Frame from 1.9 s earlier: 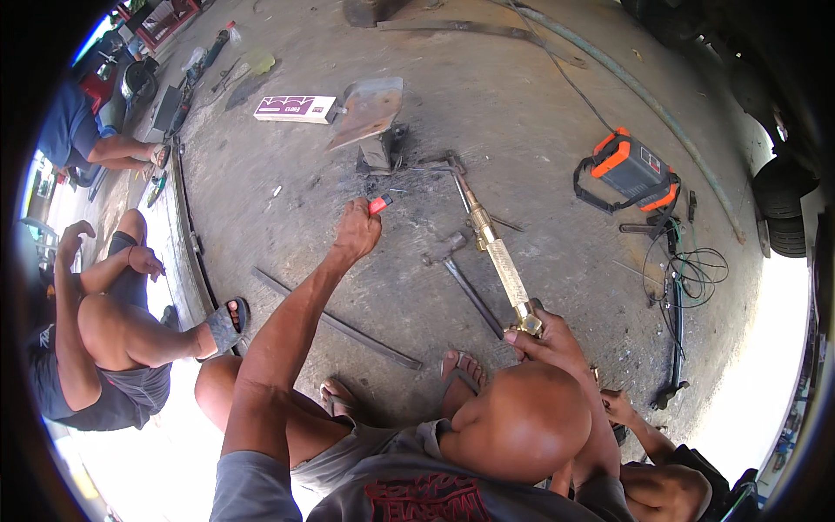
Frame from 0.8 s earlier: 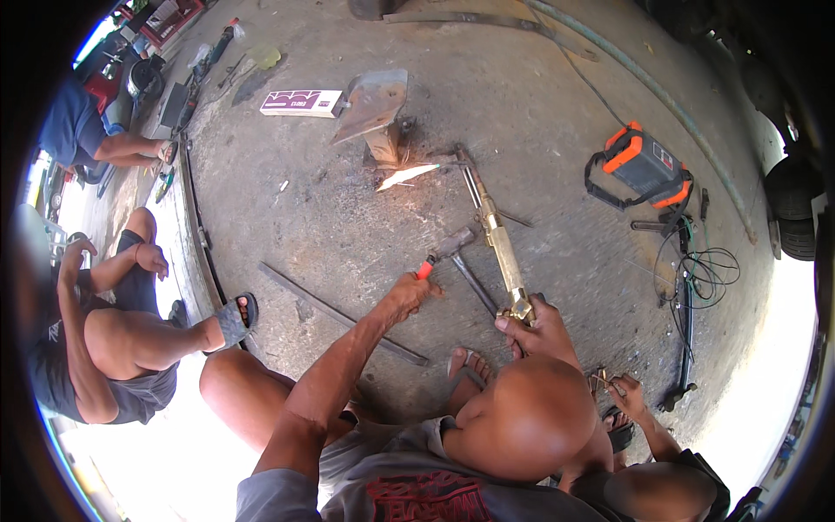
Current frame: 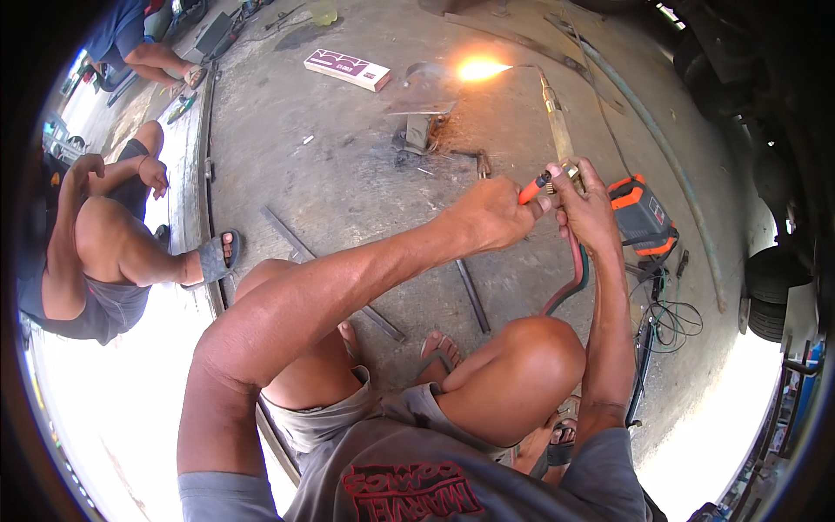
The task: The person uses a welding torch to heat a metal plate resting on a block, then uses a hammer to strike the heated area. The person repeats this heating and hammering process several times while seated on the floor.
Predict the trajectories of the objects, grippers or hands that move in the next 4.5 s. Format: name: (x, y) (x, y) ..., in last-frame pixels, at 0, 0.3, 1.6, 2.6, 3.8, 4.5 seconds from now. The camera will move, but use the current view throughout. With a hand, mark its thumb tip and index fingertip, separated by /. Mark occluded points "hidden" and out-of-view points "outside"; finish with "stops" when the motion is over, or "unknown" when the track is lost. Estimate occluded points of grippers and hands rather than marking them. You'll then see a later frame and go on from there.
brass gas welding torch: (558, 133) (551, 137) (482, 164) stops
orange lighter: (532, 189) (526, 141) (480, 153) stops
left hand: (547, 198)/(509, 223) (543, 152)/(523, 180) (492, 166)/(486, 180) (491, 164)/(484, 179) stops
right hand: (548, 172)/(556, 171) (545, 178)/(559, 177) (488, 199)/(489, 190) stops

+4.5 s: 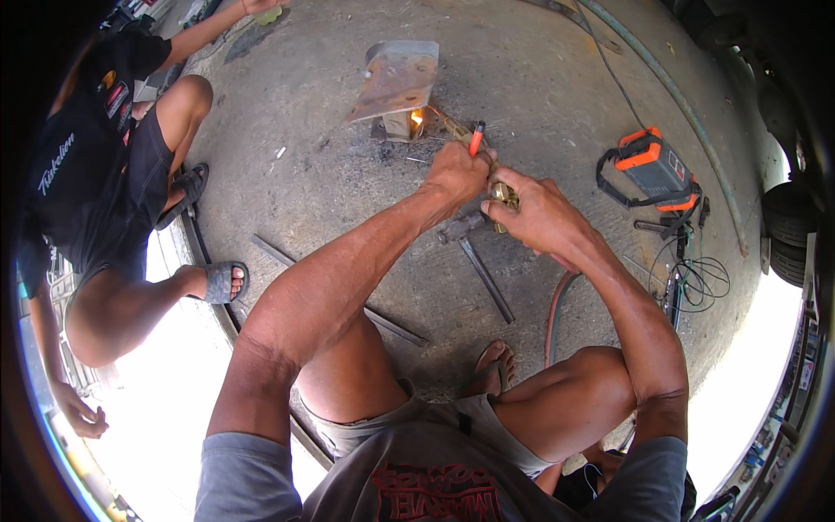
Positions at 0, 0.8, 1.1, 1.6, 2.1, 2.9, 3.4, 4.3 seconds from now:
right hand: (493, 210)/(495, 187) (513, 217)/(495, 193) (515, 217)/(495, 194) (514, 216)/(495, 194) (490, 214)/(492, 184) (486, 212)/(495, 192) (485, 209)/(498, 200) (486, 202)/(498, 191)

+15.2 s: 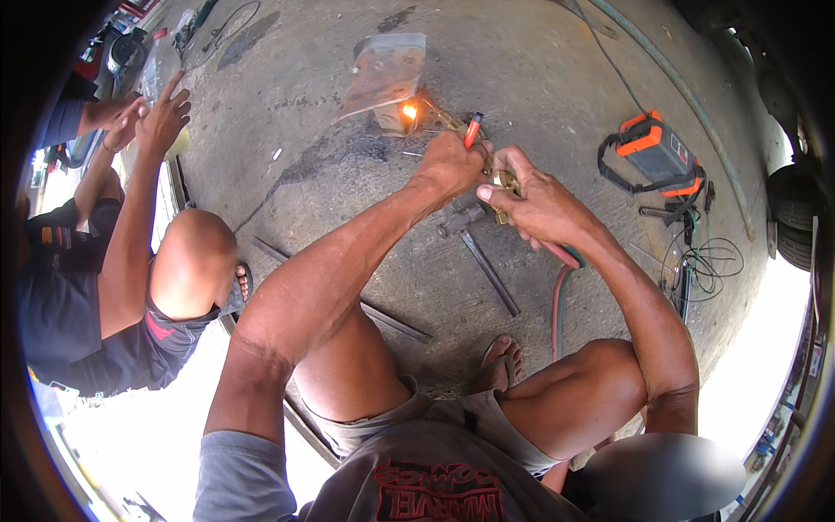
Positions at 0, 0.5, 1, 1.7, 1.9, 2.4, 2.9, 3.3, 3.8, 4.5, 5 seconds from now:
right hand: (480, 190)/(500, 179) (482, 189)/(501, 179) (483, 186)/(502, 181) (489, 189)/(506, 185) (488, 189)/(508, 181) (503, 213)/(505, 201) (504, 214)/(509, 203) (502, 214)/(510, 198) (501, 214)/(508, 198) (488, 190)/(505, 182) (489, 191)/(506, 182)

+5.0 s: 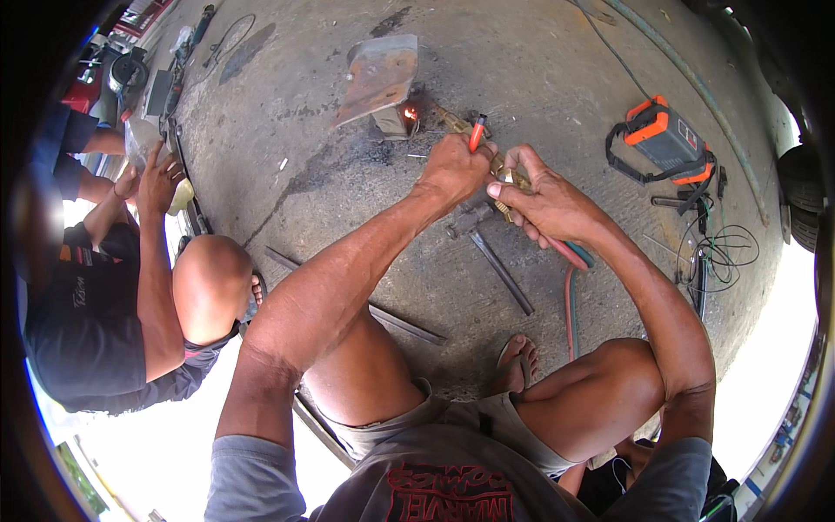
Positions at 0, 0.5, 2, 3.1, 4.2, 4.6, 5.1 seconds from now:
right hand: (491, 188)/(510, 178) (489, 188)/(509, 177) (492, 187)/(506, 177) (492, 185)/(501, 180) (495, 197)/(501, 178) (495, 200)/(500, 177) (506, 207)/(508, 176)

